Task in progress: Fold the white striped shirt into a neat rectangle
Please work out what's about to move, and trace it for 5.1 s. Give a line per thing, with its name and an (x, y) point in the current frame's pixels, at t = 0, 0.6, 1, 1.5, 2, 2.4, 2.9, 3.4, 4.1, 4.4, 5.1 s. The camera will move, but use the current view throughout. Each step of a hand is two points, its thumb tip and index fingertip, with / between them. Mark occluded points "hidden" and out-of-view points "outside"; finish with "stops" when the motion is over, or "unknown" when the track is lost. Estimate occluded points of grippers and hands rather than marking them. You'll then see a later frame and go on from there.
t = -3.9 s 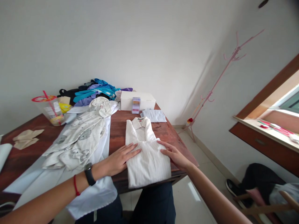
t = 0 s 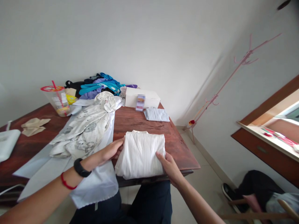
white striped shirt: (142, 154) (140, 155) (139, 154) (138, 154) (139, 156) (139, 153) (137, 152) (139, 153) (140, 134) (141, 132) (144, 130)
left hand: (127, 137)/(133, 144) (129, 152)/(130, 141) (143, 152)/(145, 141) (140, 153)/(143, 140) (138, 154)/(142, 142) (139, 150)/(141, 139) (137, 136)/(135, 123) (136, 137)/(133, 129) (135, 123)/(134, 126) (135, 123)/(137, 123) (135, 126)/(136, 122)
right hand: (158, 151)/(153, 152) (154, 150)/(157, 143) (146, 144)/(144, 136) (145, 148)/(144, 138) (144, 155)/(143, 143) (143, 153)/(139, 139) (145, 145)/(141, 138) (147, 143)/(147, 131) (150, 125)/(149, 124) (149, 129)/(145, 130) (151, 126)/(149, 129)

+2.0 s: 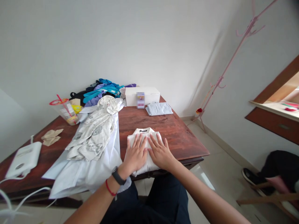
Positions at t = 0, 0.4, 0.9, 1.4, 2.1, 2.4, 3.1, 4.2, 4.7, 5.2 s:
white striped shirt: (145, 150) (145, 147) (143, 147) (145, 147) (143, 130) (143, 127) (146, 125) (150, 132) (150, 132) (155, 110)
left hand: (144, 148)/(146, 136) (145, 144)/(146, 134) (141, 132)/(137, 120) (140, 133)/(137, 126) (136, 120)/(137, 122) (136, 119)/(139, 120) (137, 122)/(138, 119) (139, 123)/(139, 122) (139, 122)/(139, 122) (136, 118)/(139, 120)
right hand: (150, 148)/(148, 137) (148, 146)/(143, 134) (150, 139)/(145, 133) (152, 137)/(150, 126) (152, 119)/(151, 118) (151, 123)/(148, 125) (153, 120)/(152, 124) (156, 120)/(153, 121) (157, 122)/(153, 120) (160, 102)/(158, 101)

